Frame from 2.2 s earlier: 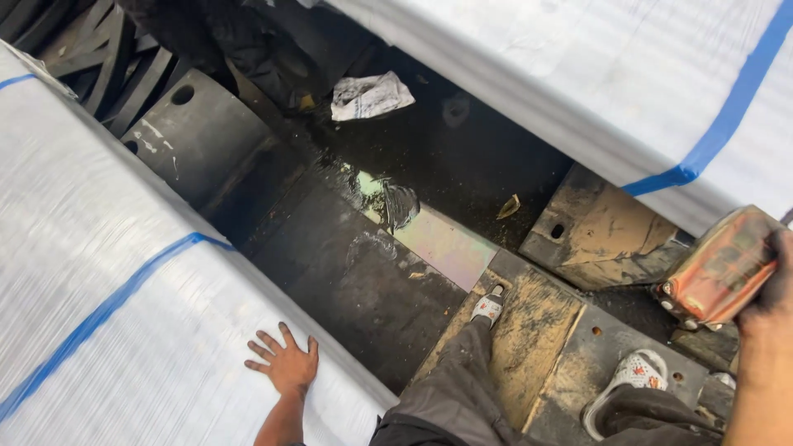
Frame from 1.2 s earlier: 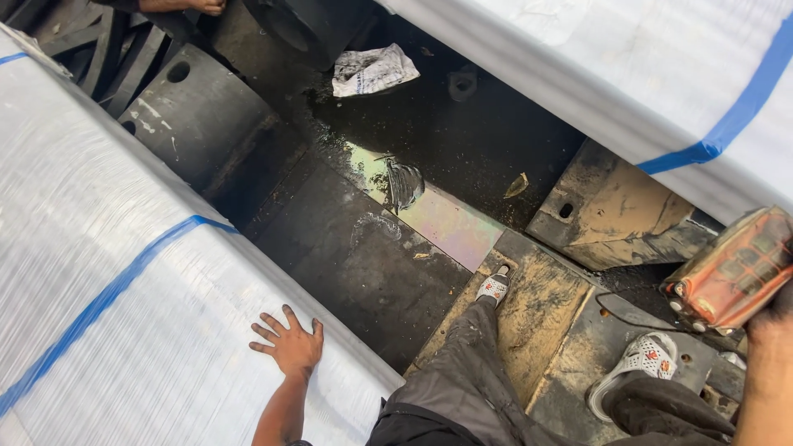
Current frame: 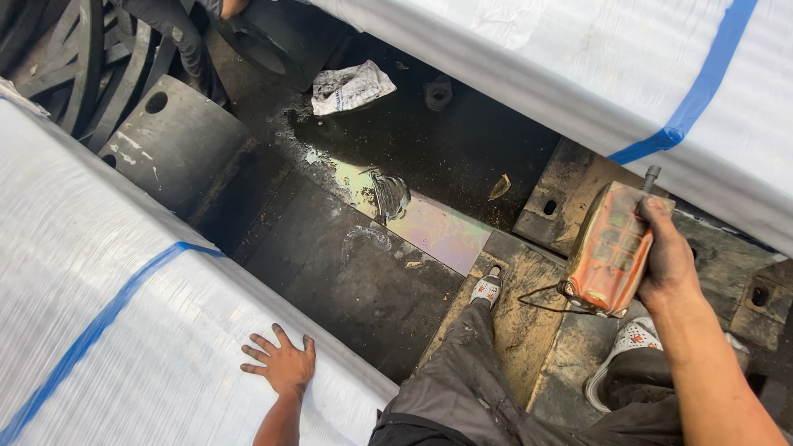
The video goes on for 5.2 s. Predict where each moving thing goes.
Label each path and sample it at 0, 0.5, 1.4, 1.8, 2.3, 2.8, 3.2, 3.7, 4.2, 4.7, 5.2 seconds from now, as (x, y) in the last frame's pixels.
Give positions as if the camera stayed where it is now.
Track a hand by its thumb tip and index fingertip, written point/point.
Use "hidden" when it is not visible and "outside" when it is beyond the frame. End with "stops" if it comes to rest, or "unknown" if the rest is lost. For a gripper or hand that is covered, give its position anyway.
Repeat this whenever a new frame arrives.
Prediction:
orange plastic-wrapped crane remote control: (613, 249) (613, 235) (634, 248) (638, 250) (652, 257) (628, 244) (596, 246) (608, 247) stops
right hand: (651, 204)/(635, 202) (651, 193)/(634, 189) (663, 230)/(649, 227) (668, 233)/(652, 225) (680, 238)/(664, 233) (651, 210)/(636, 207) (617, 205)/(602, 203) (624, 211)/(609, 210) (636, 213)/(618, 210) stops

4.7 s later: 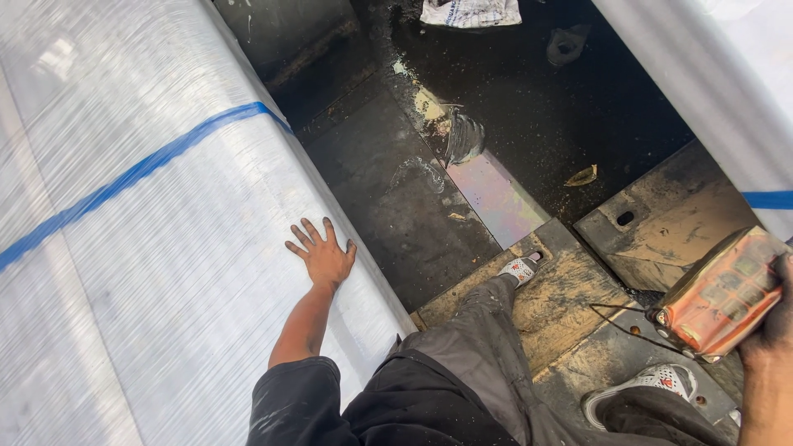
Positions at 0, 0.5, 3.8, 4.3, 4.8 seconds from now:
orange plastic-wrapped crane remote control: (722, 295) (718, 294) (738, 334) (731, 332) (732, 332)
right hand: (784, 265)/(756, 255) (777, 266)/(756, 259) outside/(787, 292) outside/(784, 290) outside/(780, 289)

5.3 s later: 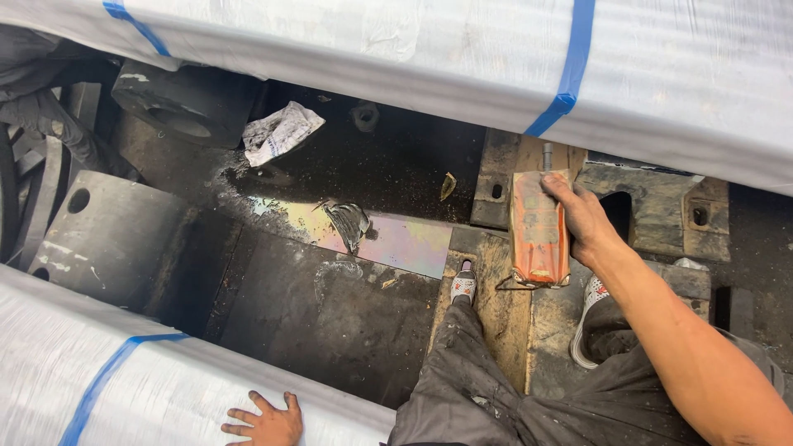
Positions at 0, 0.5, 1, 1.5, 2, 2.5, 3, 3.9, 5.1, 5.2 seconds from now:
orange plastic-wrapped crane remote control: (540, 229) (543, 225) (550, 226) (556, 223) (544, 215) (537, 243) (520, 227) (541, 217) (538, 222) (538, 223)
right hand: (550, 180)/(545, 181) (550, 177)/(546, 179) (558, 177)/(553, 181) (563, 178)/(559, 178) (552, 175)/(549, 178) (541, 198)/(533, 205) (526, 177)/(518, 187) (550, 170)/(540, 170) (543, 176)/(537, 175) (543, 178)/(537, 177)

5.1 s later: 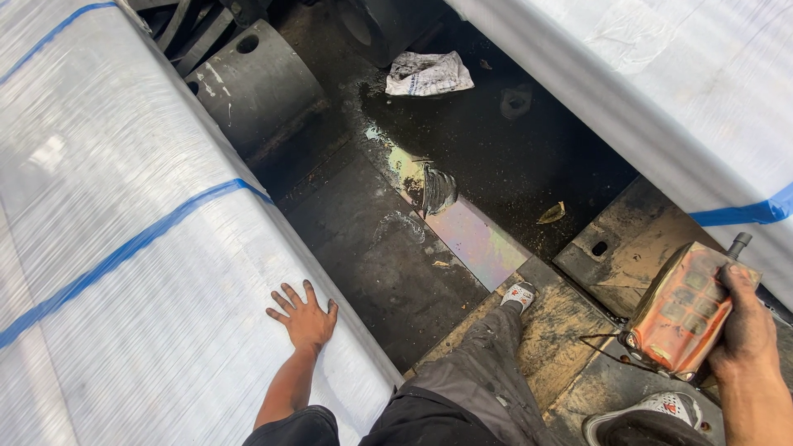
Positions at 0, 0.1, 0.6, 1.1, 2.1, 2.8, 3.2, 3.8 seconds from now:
orange plastic-wrapped crane remote control: (685, 311) (683, 312) (684, 316) (642, 324) (675, 320) (643, 314) (697, 311) (676, 308)
right hand: (733, 272)/(719, 266) (731, 273)/(717, 267) (725, 279)/(713, 271) (675, 284)/(666, 281) (712, 294)/(696, 275) (677, 287)/(657, 272) (723, 295)/(693, 269) (716, 288)/(695, 258)

